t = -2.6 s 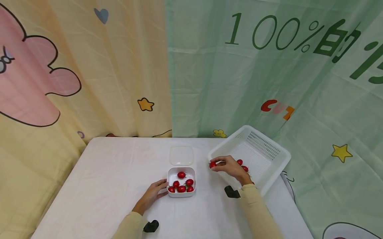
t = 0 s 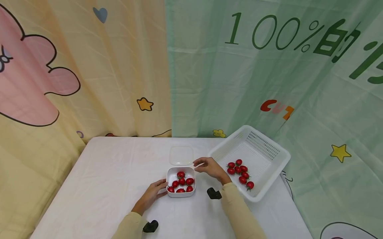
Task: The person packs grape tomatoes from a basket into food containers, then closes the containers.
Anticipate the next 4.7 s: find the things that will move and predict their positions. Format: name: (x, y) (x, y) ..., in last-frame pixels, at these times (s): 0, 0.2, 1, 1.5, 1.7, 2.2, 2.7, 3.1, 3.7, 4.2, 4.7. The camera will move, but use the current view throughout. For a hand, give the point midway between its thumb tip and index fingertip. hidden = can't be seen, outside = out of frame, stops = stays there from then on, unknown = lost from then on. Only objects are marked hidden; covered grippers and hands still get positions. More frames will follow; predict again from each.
right hand: (193, 167) (195, 165) (211, 160) (218, 159) (221, 159) (226, 162) (227, 164) (227, 166) (226, 173) (224, 173) (223, 171)

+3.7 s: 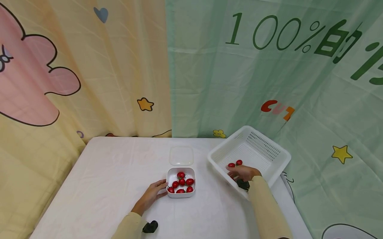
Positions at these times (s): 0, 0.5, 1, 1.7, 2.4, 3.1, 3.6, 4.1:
red grape tomato: (231, 175) (229, 173) (226, 169) (224, 165) (215, 163) (202, 168) (193, 171) (190, 172)
right hand: (227, 174) (224, 173) (224, 172) (221, 165) (212, 164) (199, 169) (190, 172) (187, 173)

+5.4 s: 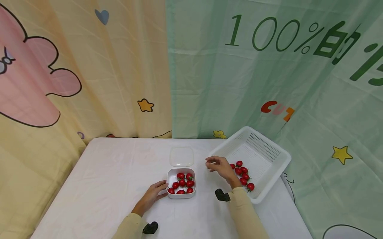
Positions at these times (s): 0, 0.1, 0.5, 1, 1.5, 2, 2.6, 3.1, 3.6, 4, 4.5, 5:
red grape tomato: (251, 187) (251, 187) (251, 187) (251, 187) (251, 187) (251, 187) (251, 187) (245, 184) (239, 182) (235, 180) (232, 177) (229, 172)
right hand: (204, 163) (207, 162) (215, 161) (225, 163) (232, 166) (237, 171) (238, 176) (236, 179) (231, 181) (230, 180) (227, 178) (226, 174)

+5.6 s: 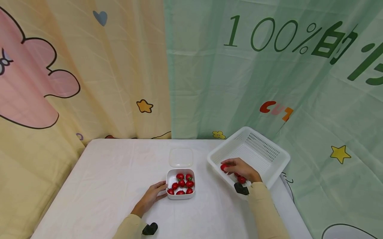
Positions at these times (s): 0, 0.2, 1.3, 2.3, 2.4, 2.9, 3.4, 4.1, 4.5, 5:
red grape tomato: (224, 167) (222, 166) (201, 166) (188, 176) (187, 178) (185, 188) stops
right hand: (221, 167) (220, 166) (198, 166) (185, 178) (185, 179) (185, 180) (193, 172) (207, 165) (214, 163) (224, 163)

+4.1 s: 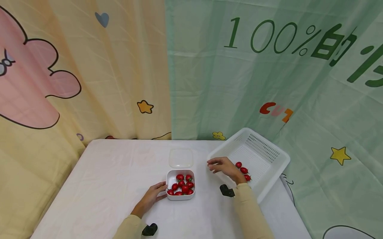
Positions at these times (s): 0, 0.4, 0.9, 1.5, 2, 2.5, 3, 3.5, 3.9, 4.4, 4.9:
right hand: (207, 165) (214, 164) (224, 164) (232, 168) (236, 172) (235, 178) (233, 181) (232, 183) (232, 184) (236, 186) (233, 184)

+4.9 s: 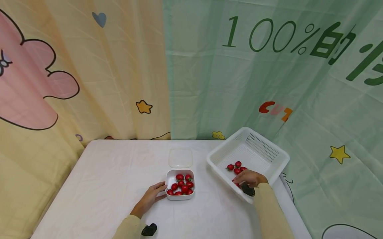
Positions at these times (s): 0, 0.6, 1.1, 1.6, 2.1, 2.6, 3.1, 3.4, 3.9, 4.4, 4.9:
red grape tomato: (236, 183) (231, 177) (225, 169) (218, 166) (205, 166) (192, 169) (183, 172) (178, 175) (172, 180) stops
right hand: (232, 184) (227, 177) (222, 171) (215, 166) (202, 167) (189, 170) (180, 173) (175, 176) (174, 176) (185, 168) (199, 162)

